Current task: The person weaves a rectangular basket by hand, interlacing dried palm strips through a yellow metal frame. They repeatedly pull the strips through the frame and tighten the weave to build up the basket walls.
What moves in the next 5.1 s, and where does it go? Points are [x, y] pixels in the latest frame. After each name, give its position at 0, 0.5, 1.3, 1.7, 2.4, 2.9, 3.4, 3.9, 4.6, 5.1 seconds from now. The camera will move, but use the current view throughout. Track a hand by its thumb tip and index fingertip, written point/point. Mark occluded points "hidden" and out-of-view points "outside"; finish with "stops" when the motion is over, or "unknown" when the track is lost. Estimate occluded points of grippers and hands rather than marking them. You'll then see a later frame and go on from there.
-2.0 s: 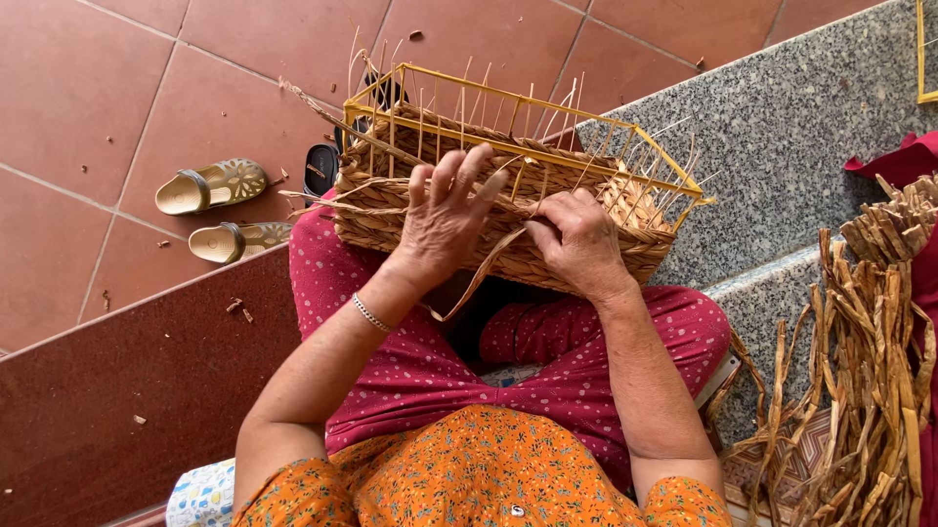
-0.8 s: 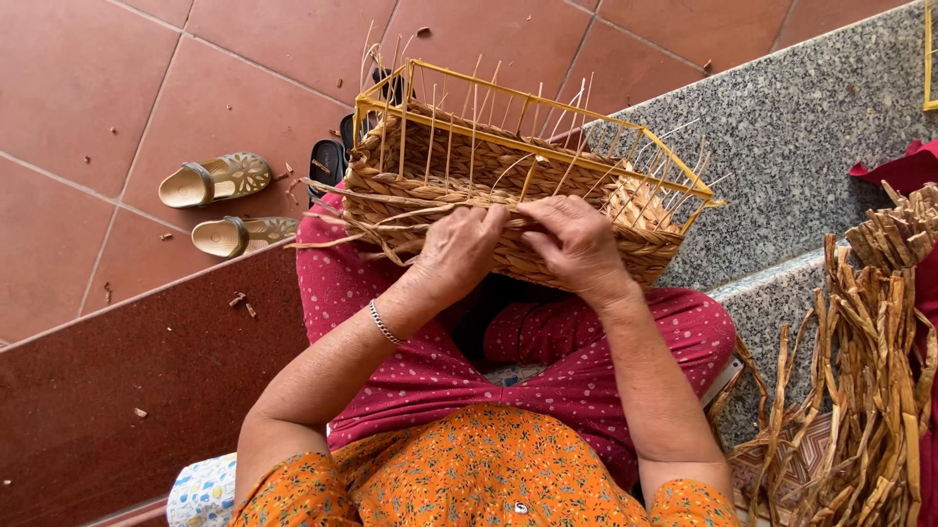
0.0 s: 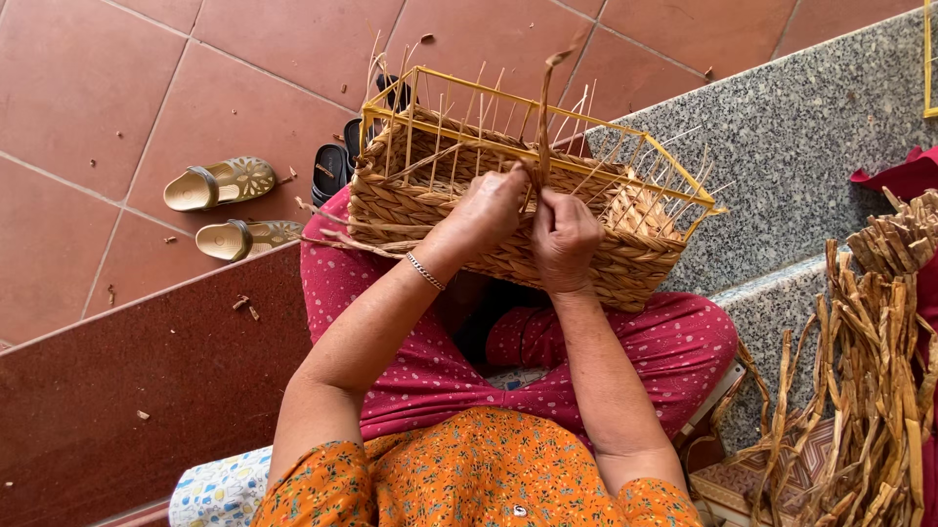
woven basket with yellow metal frame: [525, 193] [523, 190] [519, 191] [522, 194] [528, 203] [547, 204] [544, 199] [549, 193] [538, 193] [541, 193]
left hand: [509, 186]/[523, 182] [518, 190]/[530, 175] [519, 194]/[516, 182] [502, 177]/[504, 171] [464, 201]/[468, 210] [447, 204]/[453, 218] [335, 191]/[342, 187] [482, 251]/[475, 221] [499, 215]/[499, 200] [498, 235]/[501, 227]
right hand: [540, 189]/[543, 191] [523, 202]/[530, 204] [531, 204]/[536, 195] [680, 238]/[683, 231] [688, 221]/[675, 227] [717, 212]/[704, 224] [707, 207]/[736, 206] [539, 204]/[527, 187] [531, 210]/[526, 200] [517, 206]/[512, 193]

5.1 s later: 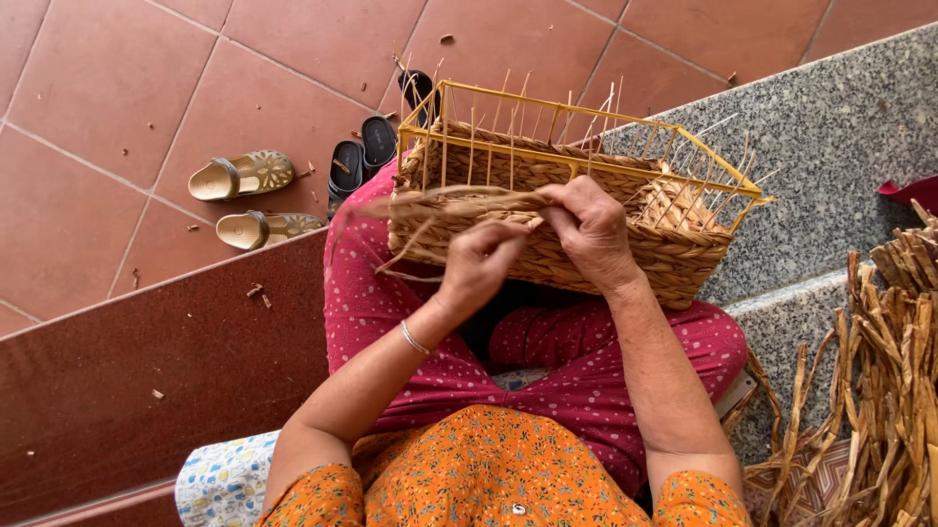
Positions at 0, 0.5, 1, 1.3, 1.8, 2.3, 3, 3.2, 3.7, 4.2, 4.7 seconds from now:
woven basket with yellow metal frame: [569, 195] [575, 196] [580, 193] [576, 191] [572, 192] [579, 197] [567, 208] [561, 203] [506, 203] [524, 206] [532, 210]
left hand: [521, 235]/[525, 227] [459, 215]/[465, 206] [506, 259]/[492, 239] [472, 234]/[481, 222] [500, 198]/[504, 174] [503, 237]/[512, 237] [488, 214]/[498, 208] [490, 219]/[484, 221] [418, 220]/[406, 214] [450, 230]/[438, 218] [460, 228]/[451, 220]
right hand: [543, 207]/[539, 194] [537, 200]/[545, 207] [538, 187]/[542, 174] [535, 218]/[528, 194] [531, 209]/[529, 198] [518, 200]/[518, 194] [563, 214]/[561, 217] [570, 210]/[567, 212] [810, 331]/[809, 326] [783, 381]/[788, 384] [773, 353]/[784, 352]

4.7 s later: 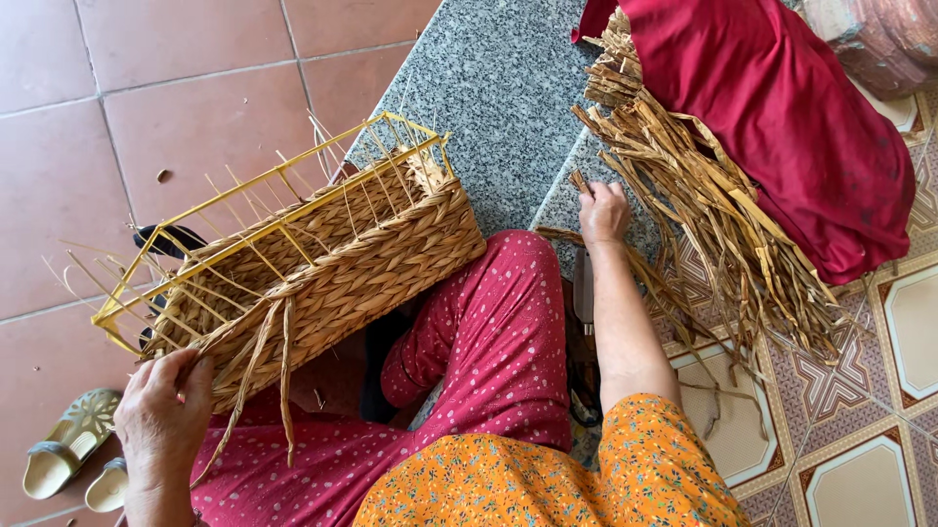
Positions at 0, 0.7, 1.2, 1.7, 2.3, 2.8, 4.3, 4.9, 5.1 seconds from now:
woven basket with yellow metal frame: [305, 263] [317, 228] [317, 228] [317, 228] [314, 223] [322, 219] [319, 219] [327, 212] [328, 210]
long dried palm strips: [642, 271] [486, 307] [217, 390] outside [142, 393] [133, 399] [133, 422] [141, 411] [135, 394]
left hand: [206, 360]/[194, 360] [384, 302]/[383, 285] [26, 438]/[62, 428] outside [217, 331]/[199, 317] [233, 325]/[216, 306] [215, 342]/[221, 335] [186, 353]/[179, 344] [152, 376]/[137, 365]
right hand: [584, 195]/[590, 187] [392, 297]/[392, 287] [335, 366]/[326, 351] [282, 334]/[273, 319] [245, 310]/[236, 310] [234, 288]/[229, 287] [216, 308]/[204, 305] [220, 297]/[228, 297] [218, 294]/[200, 272]

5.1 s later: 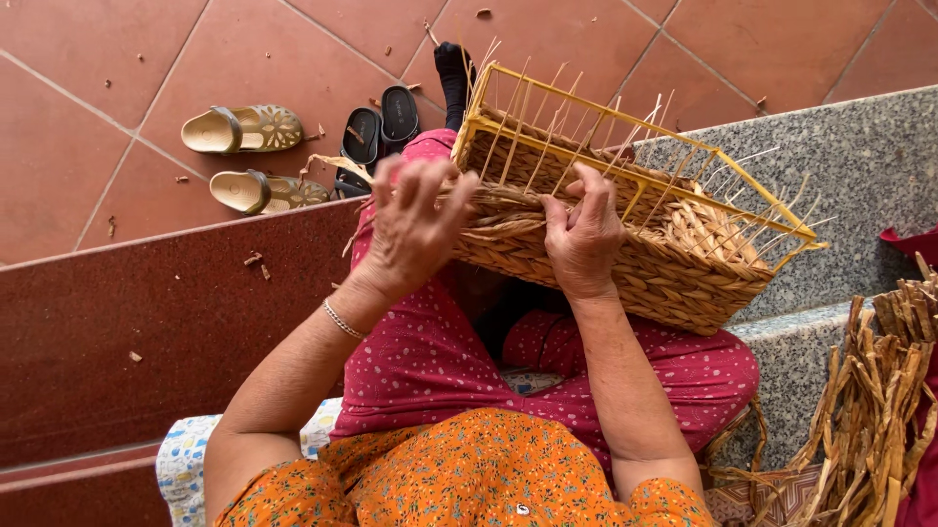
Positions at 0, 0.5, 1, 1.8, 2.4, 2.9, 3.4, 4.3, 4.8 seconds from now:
long dried palm strips: [425, 193] [420, 212] [427, 104] [450, 138] [376, 217] [398, 183] [405, 191] [410, 201] [387, 205]
left hand: [456, 198]/[468, 185] [486, 219]/[473, 210] [502, 221]/[513, 204] [506, 228]/[511, 233] [460, 214]/[464, 211] [519, 253]/[480, 217] [459, 224]/[463, 221] [494, 174]/[497, 167] [487, 217]/[489, 181]
right hand: [548, 195]/[572, 175] [532, 231]/[526, 200] [533, 205]/[534, 193] [524, 198]/[525, 192] [526, 191]/[531, 201] [523, 181]/[538, 163] [515, 187]/[508, 177] [518, 197]/[513, 190] [505, 206]/[502, 194]

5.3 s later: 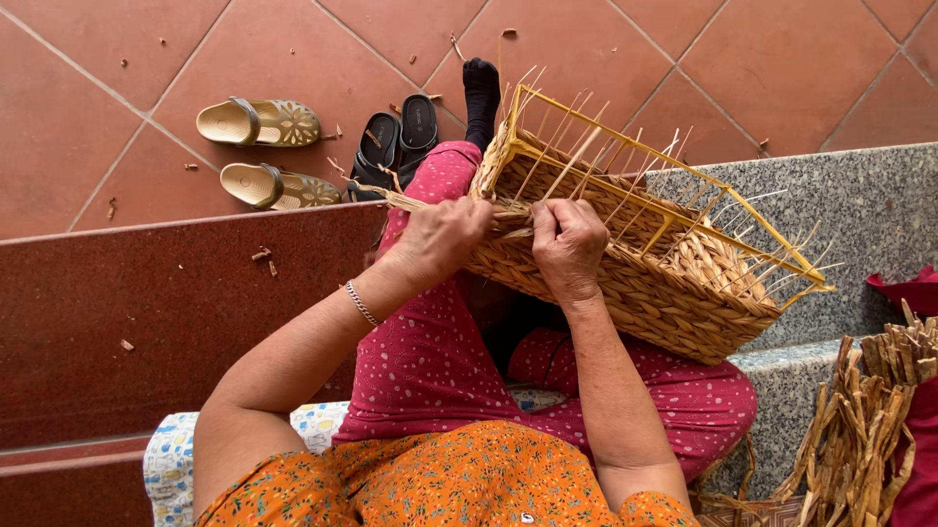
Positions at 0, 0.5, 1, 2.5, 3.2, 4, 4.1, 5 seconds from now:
woven basket with yellow metal frame: [639, 234] [643, 231] [634, 229] [632, 232] [636, 229] [623, 233] [623, 232] [615, 236]
long dried palm strips: [425, 209] [430, 200] [354, 235] [430, 171] [435, 170] [410, 181] [408, 181] [390, 198]
left hand: [483, 215]/[475, 211] [476, 235]/[480, 212] [457, 221]/[463, 205] [472, 190]/[485, 158] [488, 246]/[470, 209] [496, 215]/[498, 201] [494, 191]/[492, 172] [507, 182]/[520, 179]
right hand: [539, 200]/[541, 210] [534, 192]/[532, 189] [515, 229]/[514, 203] [515, 193]/[523, 196] [518, 184]/[511, 174] [503, 194]/[513, 177] [506, 193]/[524, 169] [512, 184]/[515, 179]

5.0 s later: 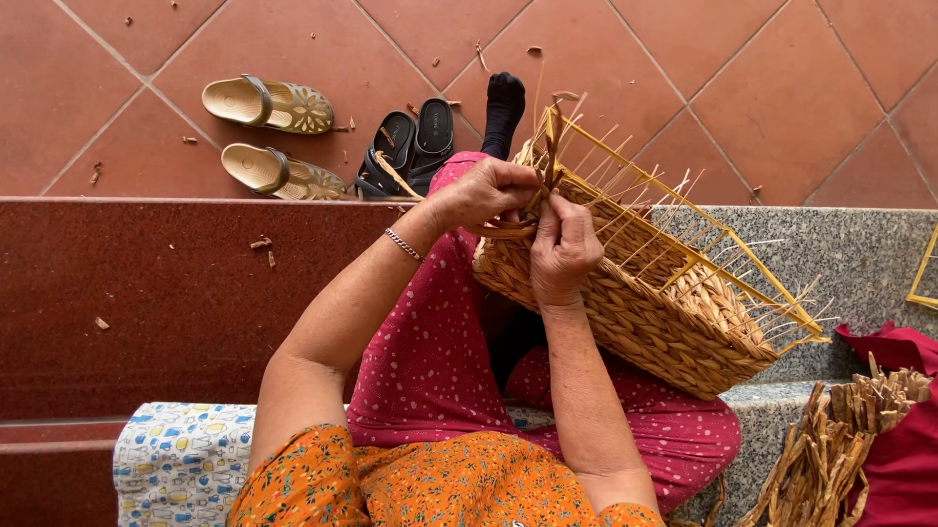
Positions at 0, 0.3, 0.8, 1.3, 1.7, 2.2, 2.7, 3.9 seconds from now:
woven basket with yellow metal frame: [639, 263] [633, 258] [632, 257] [640, 259] [636, 259] [632, 256] [626, 251] [625, 250]
long dried palm strips: [418, 198] [417, 189] [416, 163] [419, 158] [437, 156] [445, 201] [444, 200] [440, 123]
left hand: [535, 196]/[548, 195] [532, 192]/[549, 176] [493, 178]/[500, 159] [457, 150]/[476, 175] [468, 127]/[484, 161] [530, 266]/[539, 242] [508, 292]/[496, 267] [502, 196]/[497, 184]
right hand: [546, 201]/[551, 196] [517, 212]/[531, 200] [589, 237]/[588, 230] [527, 178]/[543, 151] [520, 172]/[544, 162] [520, 201]/[532, 227] [515, 211]/[525, 212] [522, 214]/[537, 231]

